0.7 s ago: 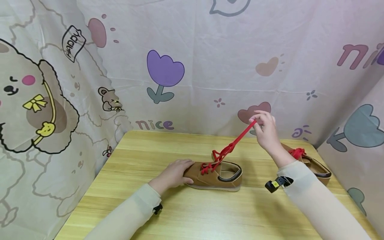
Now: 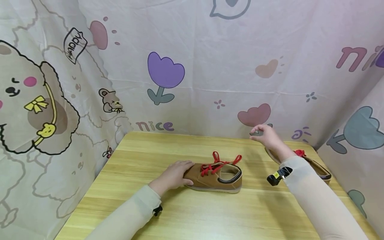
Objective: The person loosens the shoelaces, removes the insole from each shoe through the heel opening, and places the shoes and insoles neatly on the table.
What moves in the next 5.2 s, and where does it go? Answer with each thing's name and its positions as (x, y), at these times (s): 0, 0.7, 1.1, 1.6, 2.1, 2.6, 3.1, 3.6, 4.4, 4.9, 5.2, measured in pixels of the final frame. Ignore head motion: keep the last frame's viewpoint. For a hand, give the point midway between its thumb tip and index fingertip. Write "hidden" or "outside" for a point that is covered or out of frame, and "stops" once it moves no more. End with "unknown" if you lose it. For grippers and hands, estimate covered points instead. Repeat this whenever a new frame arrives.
red shoelace: (218, 164) (218, 164) (218, 164) (217, 165) (221, 160) (231, 153) (228, 159) (224, 161) (224, 161) (220, 162) (219, 163)
right hand: (248, 136) (237, 155) (235, 163) (233, 166) (238, 146) (256, 125) (249, 124) (241, 137) (235, 149) (230, 159) (228, 165)

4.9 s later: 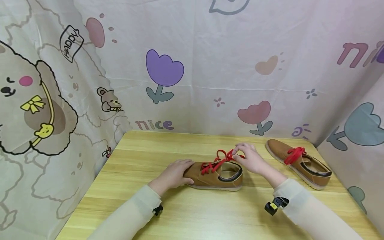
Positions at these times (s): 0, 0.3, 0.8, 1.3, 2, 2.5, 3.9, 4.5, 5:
left hand: (191, 173) (190, 173) (190, 172) (190, 168) (181, 164) (185, 161) (192, 163) (196, 156) (203, 167)
right hand: (231, 157) (228, 163) (228, 166) (230, 170) (224, 168) (225, 170) (218, 170) (217, 169) (215, 166)

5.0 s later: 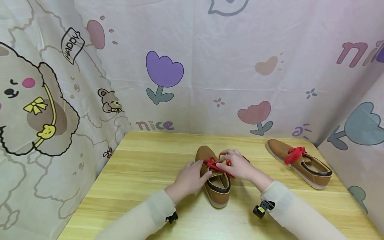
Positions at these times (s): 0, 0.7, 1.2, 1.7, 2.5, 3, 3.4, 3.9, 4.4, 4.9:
left hand: (203, 167) (202, 164) (202, 167) (199, 167) (201, 165) (197, 161) (191, 163) (187, 163) (194, 164) (196, 165)
right hand: (215, 166) (214, 167) (214, 166) (220, 165) (218, 163) (219, 162) (221, 162) (223, 163) (218, 163) (218, 165)

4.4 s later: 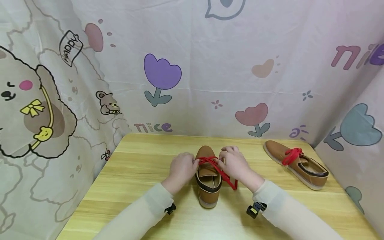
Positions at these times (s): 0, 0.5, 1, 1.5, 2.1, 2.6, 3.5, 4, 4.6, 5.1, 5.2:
left hand: (192, 165) (194, 166) (191, 156) (191, 149) (197, 149) (198, 152) (194, 151) (189, 154) (186, 156) (188, 159) (187, 161)
right hand: (216, 164) (216, 166) (218, 170) (219, 172) (218, 179) (219, 181) (223, 179) (226, 176) (228, 170) (231, 173) (231, 171)

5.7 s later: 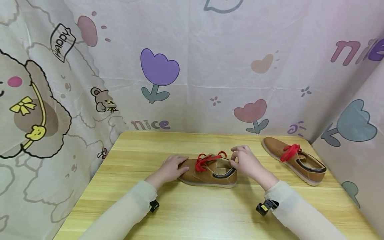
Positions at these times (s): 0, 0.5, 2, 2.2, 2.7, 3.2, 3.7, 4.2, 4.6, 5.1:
tan insole: hidden hidden hidden hidden (220, 170) (221, 167) (220, 167) (223, 163) (224, 163) (232, 161)
left hand: (184, 164) (183, 166) (188, 170) stops
right hand: (229, 164) (228, 164) (216, 172) (216, 172) (216, 167) (221, 160) (215, 163) (223, 155) (221, 156) (232, 154)

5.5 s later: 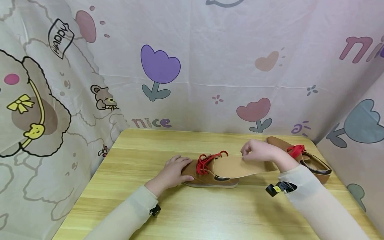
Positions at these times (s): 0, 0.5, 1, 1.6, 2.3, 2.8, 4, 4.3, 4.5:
tan insole: (245, 166) (258, 165) (259, 153) (258, 154) (260, 157) (260, 158) (257, 160) stops
right hand: (245, 160) (259, 160) (262, 152) (257, 151) (262, 156) (263, 158) (263, 156) (260, 156) (254, 155)

